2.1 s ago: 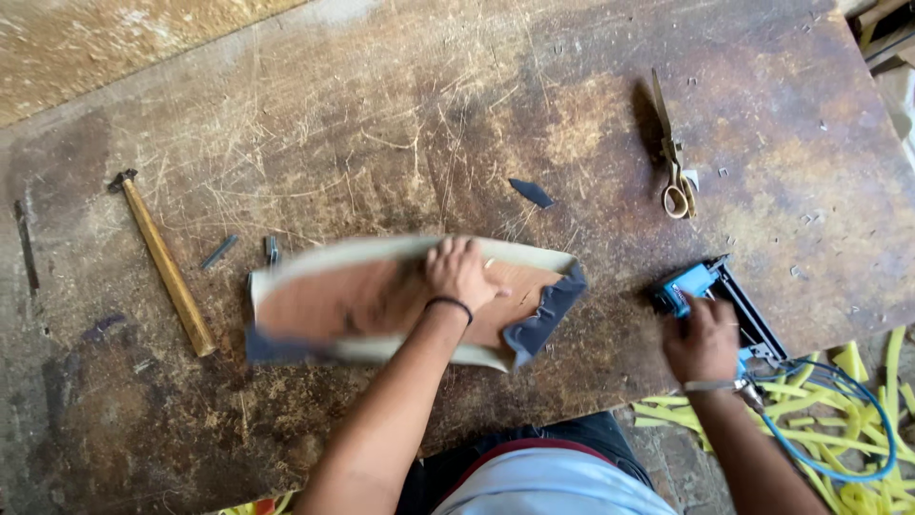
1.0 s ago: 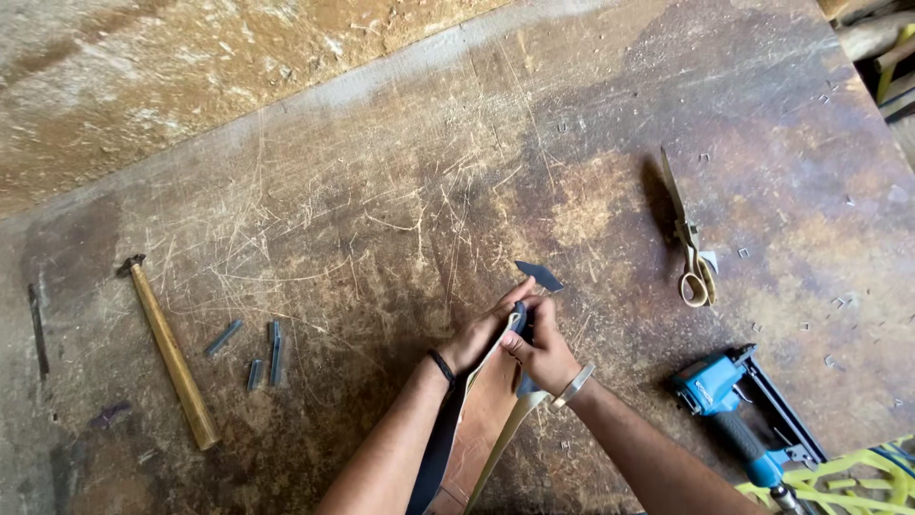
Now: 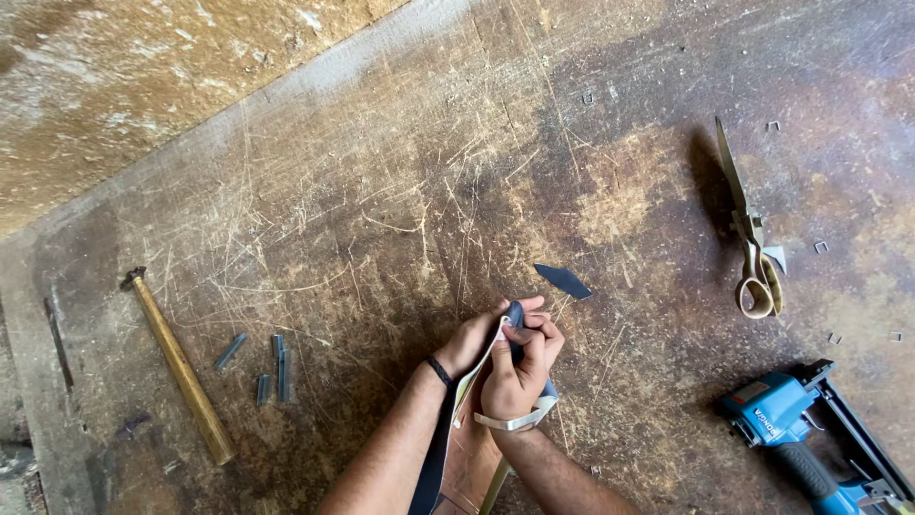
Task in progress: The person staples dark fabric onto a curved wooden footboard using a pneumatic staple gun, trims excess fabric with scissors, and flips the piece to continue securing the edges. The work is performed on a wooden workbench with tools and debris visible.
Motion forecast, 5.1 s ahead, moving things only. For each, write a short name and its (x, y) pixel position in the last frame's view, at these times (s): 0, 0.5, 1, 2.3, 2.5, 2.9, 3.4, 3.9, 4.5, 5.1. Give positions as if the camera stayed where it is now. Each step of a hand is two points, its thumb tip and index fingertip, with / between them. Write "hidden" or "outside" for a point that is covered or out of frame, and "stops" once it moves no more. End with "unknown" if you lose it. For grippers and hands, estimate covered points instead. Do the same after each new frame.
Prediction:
curved wooden footboard with dark fabric: (469, 436) (469, 450) (494, 468) (490, 439) (507, 432) (500, 426) (516, 431) (512, 436) (517, 435) (550, 382)
blue pneumatic staple gun: (798, 433) (798, 433) (789, 424) (652, 388) (627, 392) (596, 379) (642, 372) (649, 312) (636, 335) (625, 369)
left hand: (502, 299)/(538, 300) (522, 338)/(516, 328) (562, 344)/(543, 330) (578, 260)/(549, 231) (585, 292)/(581, 269) (537, 298)/(554, 260) (572, 339)/(578, 273) (572, 338)/(578, 271) (562, 352)/(583, 265) (556, 284)/(579, 238)
right hand: (499, 334)/(505, 331) (543, 345)/(542, 343) (764, 472)/(834, 430) (649, 434)/(660, 408) (631, 442)/(632, 406) (601, 427)/(620, 408) (647, 424)/(659, 399) (657, 366)/(668, 339) (647, 390)/(659, 374) (634, 417)/(644, 403)

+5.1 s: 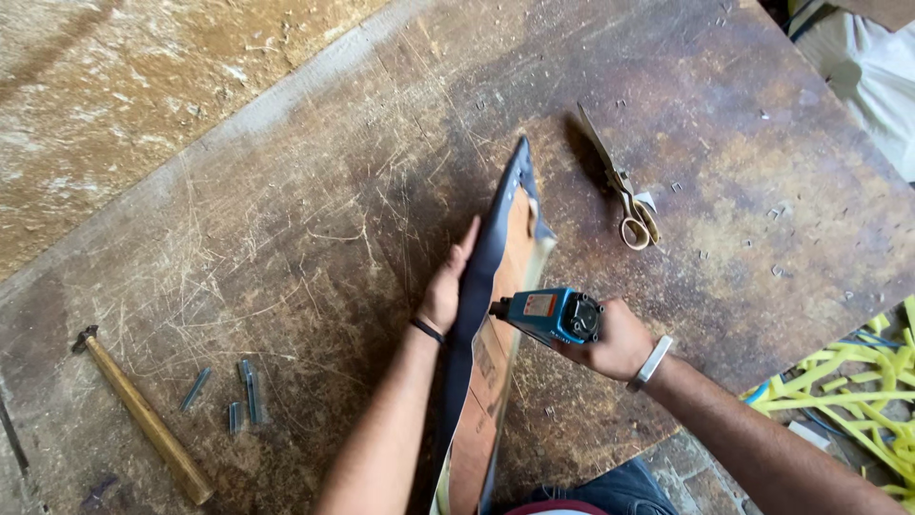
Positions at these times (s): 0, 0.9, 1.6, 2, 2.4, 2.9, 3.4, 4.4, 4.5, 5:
curved wooden footboard with dark fabric: (486, 329) (515, 335) (527, 339) (525, 332) (518, 341) (534, 347) (537, 358) (497, 397) (506, 391) (519, 381)
blue pneumatic staple gun: (555, 316) (591, 319) (609, 245) (601, 265) (585, 340) (608, 311) (601, 314) (578, 430) (580, 418) (585, 371)
left hand: (470, 241)/(487, 208) (530, 290)/(517, 223) (533, 284)/(522, 215) (533, 285)/(523, 213) (479, 326)/(497, 279) (536, 340)/(517, 279) (535, 345)/(522, 285) (504, 427)/(490, 370) (504, 421)/(487, 361) (519, 409)/(502, 353)
right hand: (563, 347)/(571, 336) (599, 354)/(612, 342) (612, 281)/(624, 256) (606, 303)/(621, 285) (596, 372)/(607, 358) (600, 343)/(625, 323) (606, 347)/(633, 336) (583, 465)/(605, 454) (584, 452)/(611, 444) (589, 412)/(627, 398)

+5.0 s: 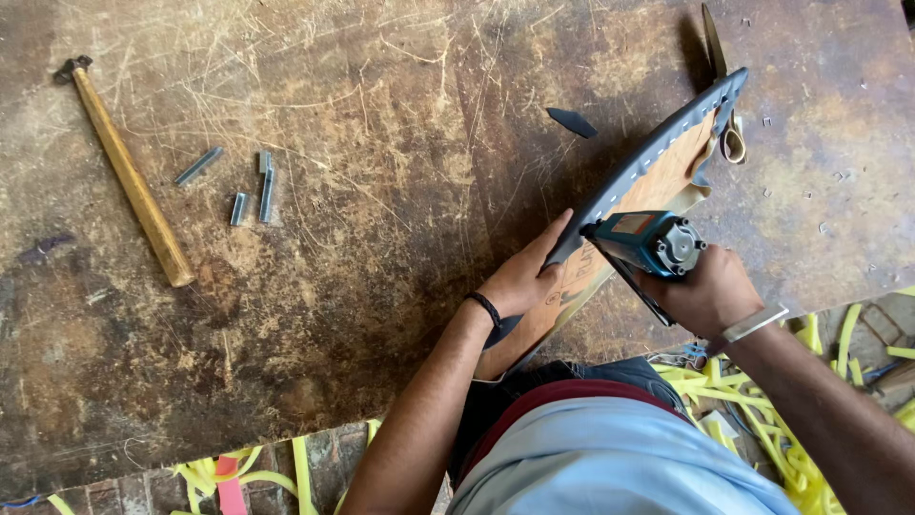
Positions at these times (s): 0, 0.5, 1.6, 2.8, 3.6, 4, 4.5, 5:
curved wooden footboard with dark fabric: (615, 215) (617, 226) (591, 225) (573, 259) stops
blue pneumatic staple gun: (646, 246) (613, 289) (590, 294) (546, 258) (545, 248) (538, 248) (538, 242) (509, 250)
long strip of staples: (197, 164) (197, 164) (197, 164) (197, 164) (197, 164) (220, 176) (391, 245) (384, 275)
left hand: (564, 269)/(569, 209) (548, 289)/(552, 229) (527, 308)/(522, 244) (416, 309)/(411, 274) (258, 229)/(253, 219) (228, 189)/(222, 181) (427, 265)/(420, 238) (401, 284)/(401, 262)
right hand: (641, 281)/(675, 280) (609, 323)/(629, 310) (569, 330)/(591, 319) (511, 286)/(511, 273) (552, 262)/(525, 242) (549, 257)/(522, 248) (546, 252)/(518, 236) (514, 265)/(483, 245)

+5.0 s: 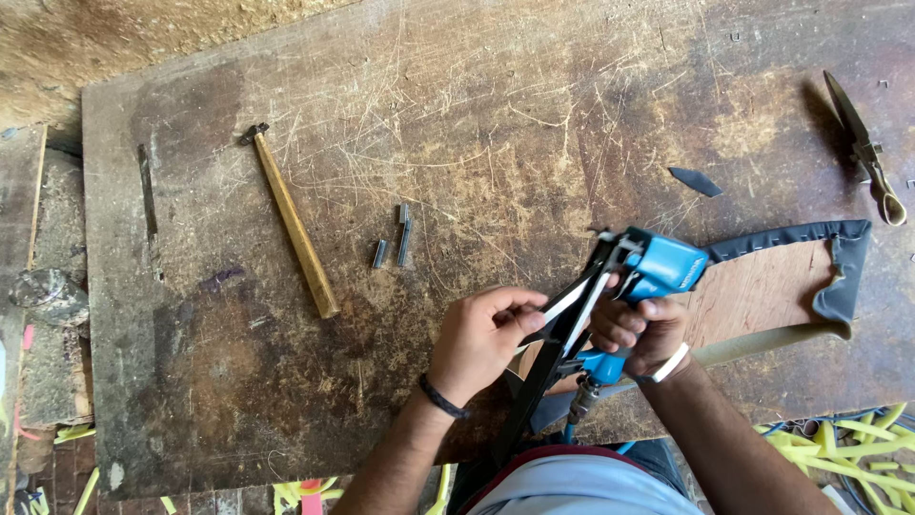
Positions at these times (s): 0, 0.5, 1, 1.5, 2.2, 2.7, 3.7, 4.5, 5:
curved wooden footboard with dark fabric: (701, 308) (701, 308) (701, 308) (701, 308) (672, 305) (632, 298) (756, 353) (712, 320) (756, 301)
blue pneumatic staple gun: (633, 293) (631, 298) (627, 293) (654, 266) (746, 287) outside outside outside outside
long strip of staples: (563, 302) (314, 226) (311, 191) stops
short strip of staples: (379, 253) (379, 253) (568, 298) hidden hidden hidden hidden hidden hidden
left hand: (548, 315)/(548, 295) (374, 264)/(358, 255) (556, 318)/(544, 310) (502, 316)/(532, 305) (506, 339)/(491, 329) (488, 343)/(470, 353) (655, 256)/(661, 218) (653, 243)/(621, 219) (740, 209)/(709, 168)
right hand: (650, 306)/(616, 285) (658, 311)/(623, 288) (649, 307)/(614, 286) (668, 281)/(639, 254) (735, 298)/(728, 280) (866, 316)/(913, 274) (701, 231)/(720, 232) (766, 254)/(762, 243) (862, 308)/outside

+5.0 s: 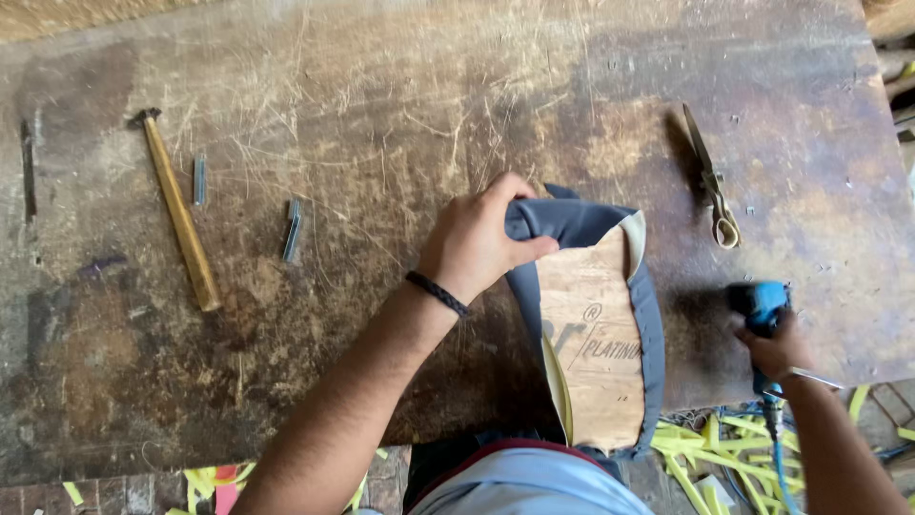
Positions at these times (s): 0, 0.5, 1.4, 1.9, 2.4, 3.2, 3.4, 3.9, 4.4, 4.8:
curved wooden footboard with dark fabric: (589, 326) (591, 355) (582, 362) (531, 388) (559, 434) (568, 433) (571, 435) (556, 414) (568, 405) (576, 407)
blue pneumatic staple gun: (765, 326) (648, 311) (680, 314) (747, 335) (726, 334) stops
left hand: (555, 244)/(532, 206) (568, 248)/(550, 194) (550, 261)/(534, 203) (401, 313)/(394, 313) (419, 380)/(437, 373) (433, 413)/(450, 393) (441, 413)/(448, 378) (424, 387)/(440, 388) (444, 388)/(449, 377) (439, 365)/(455, 391)
right hand: (729, 332)/(778, 323) (616, 346)/(632, 355) (648, 338)/(660, 346) (713, 342)/(756, 313) (456, 359)/(461, 335) (439, 394)/(429, 388) (442, 405)/(432, 399) (456, 399)/(447, 389) (446, 381)/(438, 374) (452, 391)/(444, 385)

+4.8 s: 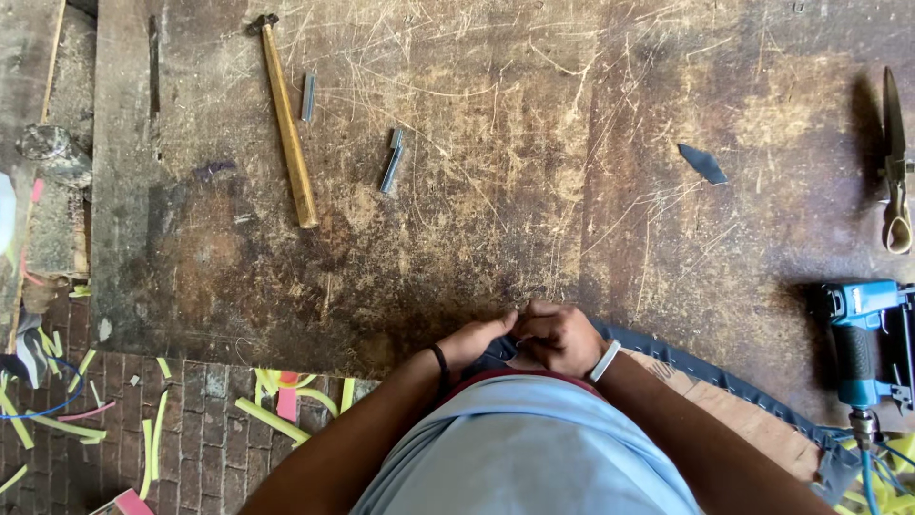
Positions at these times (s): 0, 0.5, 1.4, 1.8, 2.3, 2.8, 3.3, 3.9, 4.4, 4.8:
curved wooden footboard with dark fabric: (672, 393) (644, 393) (727, 297) (706, 300) (691, 324) (687, 339) (707, 343) (699, 341) (689, 339) (683, 336)
blue pneumatic staple gun: (865, 336) (848, 317) (649, 356) (617, 338) (633, 357) (621, 373) (635, 331) (587, 334) (560, 336) (576, 330)
left hand: (511, 316)/(522, 345) (515, 339)/(513, 340) (572, 279)/(581, 246) (570, 285)/(572, 259) (564, 279)/(594, 285) (574, 318)/(597, 297) (587, 341)/(606, 310) (586, 352)/(600, 311) (577, 351)/(582, 334) (562, 369)/(565, 324)
right hand: (529, 346)/(522, 339) (808, 339)/(875, 325) (628, 386)/(655, 397) (621, 379)/(647, 393) (637, 401)/(661, 408) (628, 411)/(654, 401) (647, 389)/(669, 399) (614, 392)/(636, 403) (593, 396)/(614, 399) (598, 382)/(628, 389)

